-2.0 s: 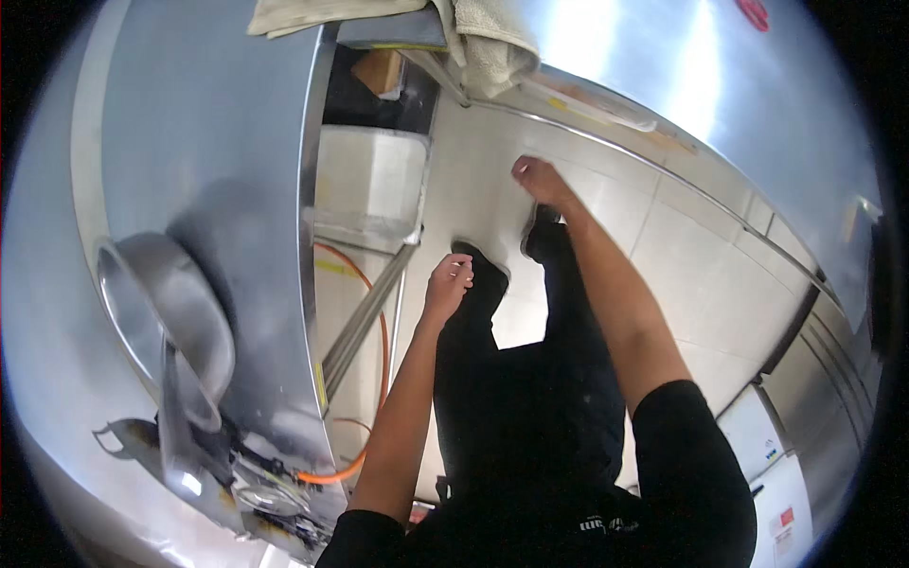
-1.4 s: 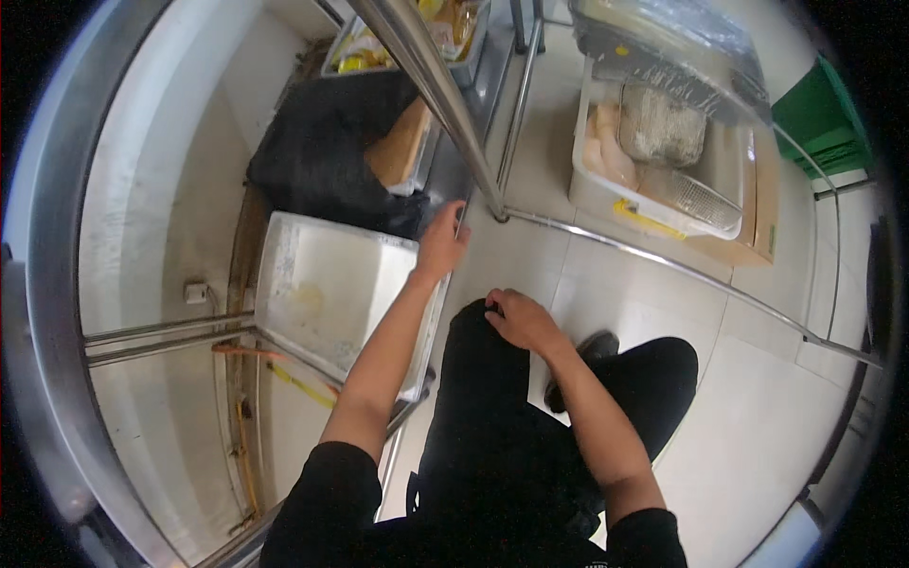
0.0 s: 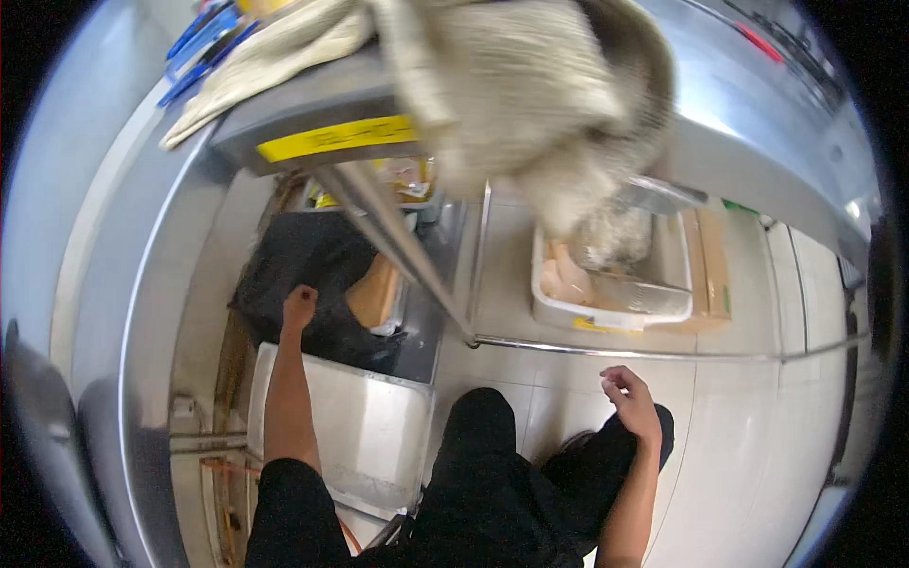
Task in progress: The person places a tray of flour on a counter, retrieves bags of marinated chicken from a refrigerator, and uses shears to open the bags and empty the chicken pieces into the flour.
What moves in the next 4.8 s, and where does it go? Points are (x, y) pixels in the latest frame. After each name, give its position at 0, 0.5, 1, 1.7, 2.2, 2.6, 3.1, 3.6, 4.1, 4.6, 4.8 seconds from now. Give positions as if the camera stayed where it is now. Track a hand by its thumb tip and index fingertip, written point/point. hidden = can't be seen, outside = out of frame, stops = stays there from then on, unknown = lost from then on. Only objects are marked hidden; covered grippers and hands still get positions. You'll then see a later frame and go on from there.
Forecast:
metal tray of flour: (372, 295) (372, 295) (372, 295) (372, 295) (372, 295) (372, 295) (315, 285) (304, 329) (337, 397) (404, 451) (411, 502)
black plastic sheet: (310, 281) (287, 298) (312, 310) (297, 251) (299, 208) (393, 286) stops
left hand: (314, 291)/(311, 290) (304, 304)/(297, 303) (268, 265)/(266, 272) (245, 221)/(247, 218) (459, 180)/(456, 166) (354, 290)/(351, 292) (320, 312)/(320, 312) (255, 327)/(251, 334) (286, 379)/(289, 380) (350, 470)/(345, 460) (368, 539)/(359, 525)
right hand: (607, 384)/(606, 377) (597, 390)/(598, 381) (587, 384)/(589, 375) (589, 396)/(591, 386) (602, 391)/(603, 382) (595, 383)/(596, 376) (595, 392)/(596, 383) (582, 395)/(584, 386) (554, 406)/(554, 397) (522, 404)/(531, 399) (569, 445)/(585, 442)

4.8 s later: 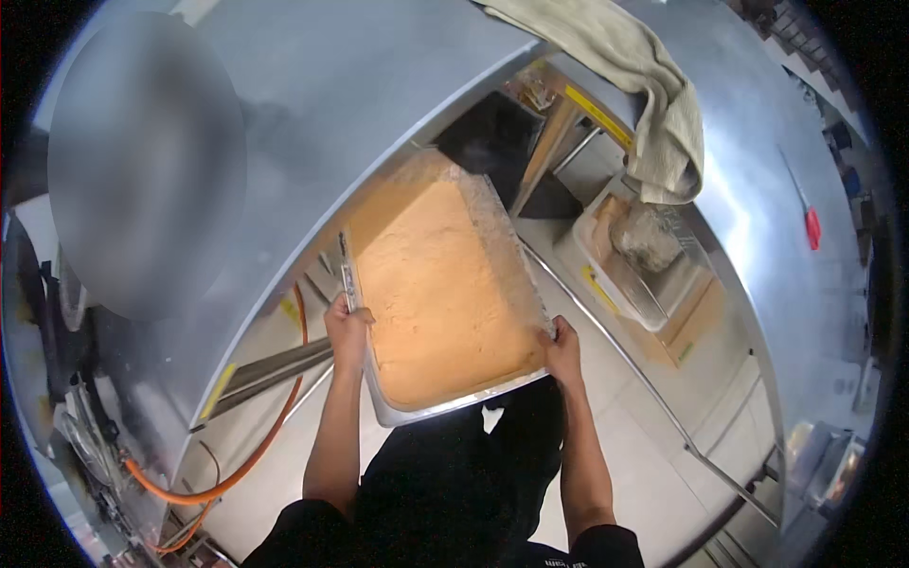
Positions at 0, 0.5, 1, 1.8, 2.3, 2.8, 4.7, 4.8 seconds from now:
metal tray of flour: (443, 291) outside hidden hidden hidden (870, 343) (841, 311) (841, 311)
steel bowl of batter: hidden (832, 469) (832, 469) (832, 469) (832, 469) (823, 465) (820, 421) (820, 421)
left hand: (367, 317)/(366, 302) (400, 555)/(408, 561) outside (792, 459)/(773, 482) (818, 395)/(808, 387) (815, 401)/(803, 408) (669, 427)/(649, 421) (649, 419)/(630, 411)
right hand: (538, 332)/(546, 339) outside unknown

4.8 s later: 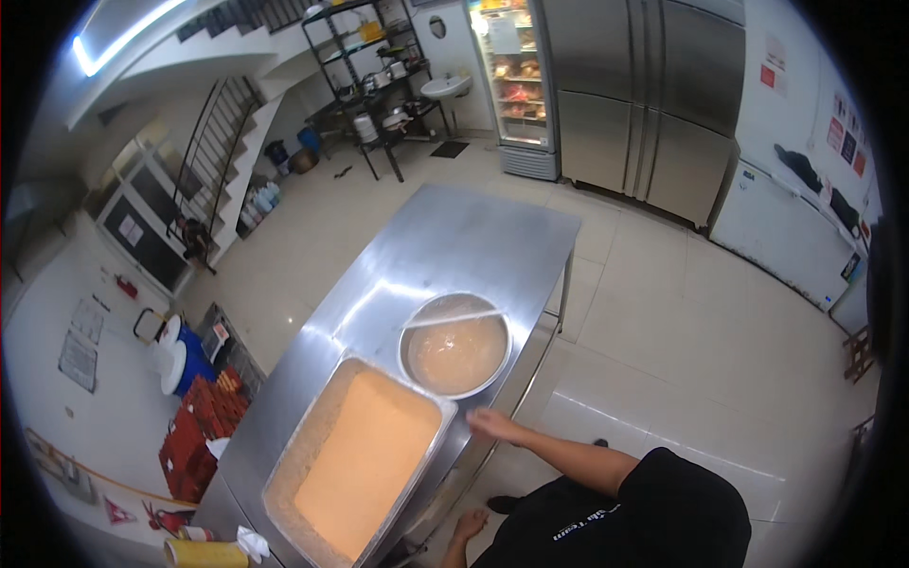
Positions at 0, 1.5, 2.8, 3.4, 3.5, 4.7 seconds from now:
glass refrigerator door: (514, 74) (514, 74) (514, 74) (514, 74) (514, 74) (557, 76)
left hand: (485, 511)/(485, 520) (613, 232)/(610, 235) (505, 162)/(504, 166) (471, 185)/(472, 188) (461, 180)/(462, 183) (487, 123)/(488, 125)
right hand: (472, 423)/(477, 426) (662, 401)/(656, 405) (559, 172)/(560, 176) (494, 135)/(496, 138) (488, 109)/(492, 108) (530, 74)/(544, 79)

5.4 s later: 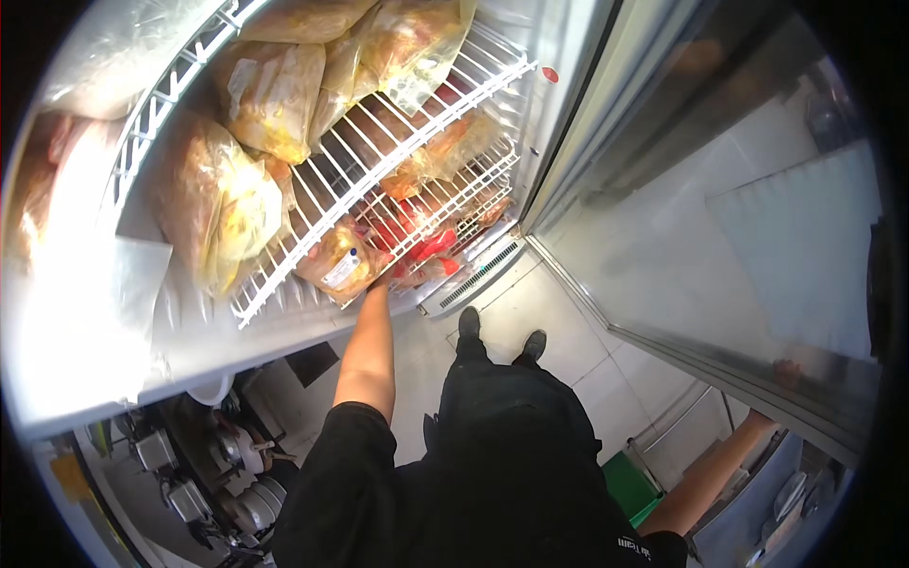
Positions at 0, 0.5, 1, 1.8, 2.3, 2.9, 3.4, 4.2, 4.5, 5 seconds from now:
glass refrigerator door: (717, 234) (707, 268) (711, 306) (711, 306) (729, 300) stops
red and clear bag of chicken: (419, 234) (421, 237) (464, 281) (549, 308) (424, 270) (428, 238) (431, 238) hidden hidden hidden
red and clear bag of chicken: hidden hidden hidden hidden hidden hidden hidden (453, 244) (465, 267) (470, 278)
left hand: (393, 253)/(378, 245) (380, 250)/(368, 243) (437, 273)/(448, 264) (534, 294)/(538, 293) (403, 272)/(412, 270) (421, 244)/(419, 236) (418, 223)/(409, 216) (453, 248)/(457, 241) (463, 280)/(464, 265) (469, 329)/(465, 294)
right hand: (800, 403)/(798, 366) (784, 434)/(789, 395) (783, 428)/(784, 386) (743, 393)/(743, 375) (582, 387)/(580, 389) (582, 372)/(581, 372) (593, 403)/(592, 403) (577, 402)/(577, 402) (571, 368)/(571, 363) (515, 255)/(509, 246)

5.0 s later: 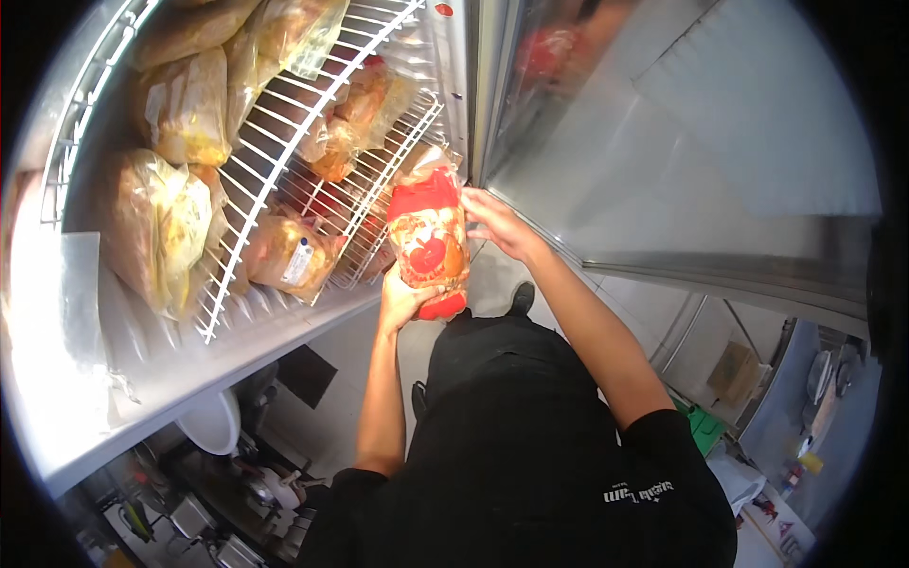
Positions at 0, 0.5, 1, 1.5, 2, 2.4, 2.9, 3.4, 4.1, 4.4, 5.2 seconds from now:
metal tray of flour: hidden hidden (822, 403) (822, 403) (822, 403) (822, 403) (822, 403) (822, 403) (822, 403) (819, 400) (787, 434)
red and clear bag of chicken: (428, 237) (457, 214) (599, 312) (659, 494) outside outside outside (740, 552) (798, 499) (813, 507) (822, 472)
left hand: (442, 288)/(428, 256) (438, 278)/(429, 232) (557, 339)/(570, 307) (619, 478)/(649, 468) (570, 360)/(565, 349) (648, 395)/(642, 390) outside (744, 554)/(741, 553) (808, 504)/(805, 502) unknown
right hand: (464, 200)/(458, 195) (492, 182)/(484, 178) (634, 340)/(630, 337) (663, 529)/(659, 528) outside outside outside (735, 553)/(739, 552) (795, 498)/(797, 488) (815, 430)/(816, 422) (785, 476)/(788, 470)

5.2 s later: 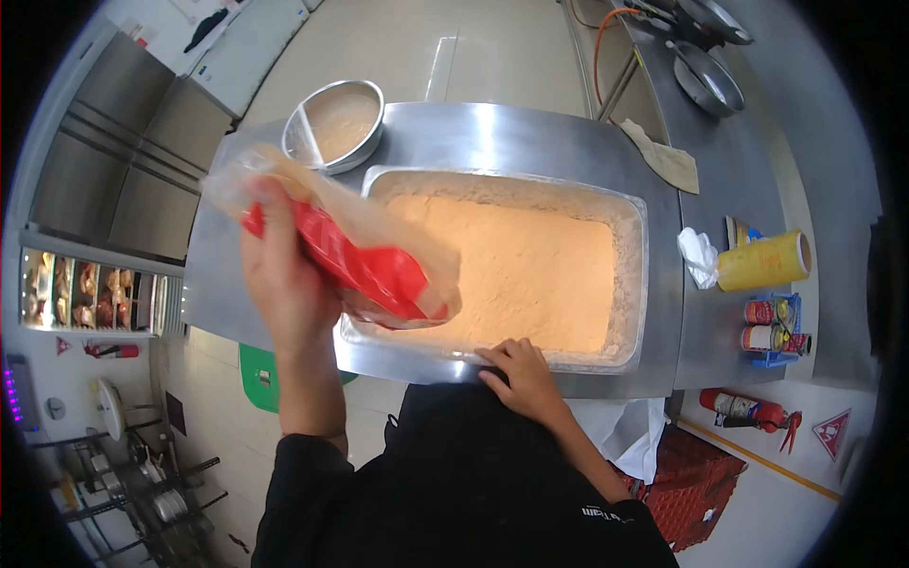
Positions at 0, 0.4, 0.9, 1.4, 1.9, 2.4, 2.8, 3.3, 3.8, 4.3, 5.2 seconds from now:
red and clear bag of chicken: (348, 248) (511, 291) (489, 287) (469, 258) (478, 252) (465, 245) (437, 235) (463, 238) (478, 234) (485, 248) (538, 276)
red-handled scissors: hidden hidden hidden hidden hidden hidden (532, 368) (612, 378) (631, 404) (674, 348) (571, 293)
left hand: (253, 185)/(294, 198) (493, 241)/(494, 274) (481, 223)/(484, 260) (427, 180)/(448, 219) (411, 182)/(457, 218) (366, 191)/(402, 175) (365, 174)/(391, 164) (397, 163)/(414, 154) (397, 172)/(430, 179) (410, 177)/(448, 173) (503, 212)/(504, 237)
right hand: (490, 374)/(486, 351) (505, 326)/(511, 281) (490, 318)/(482, 315) (492, 300)/(484, 276) (554, 223)/(542, 223) (580, 266)/(578, 238) (552, 388)/(549, 381) (616, 386)/(629, 383) (637, 405)/(643, 406) (687, 354)/(694, 329) (607, 344)/(621, 313)

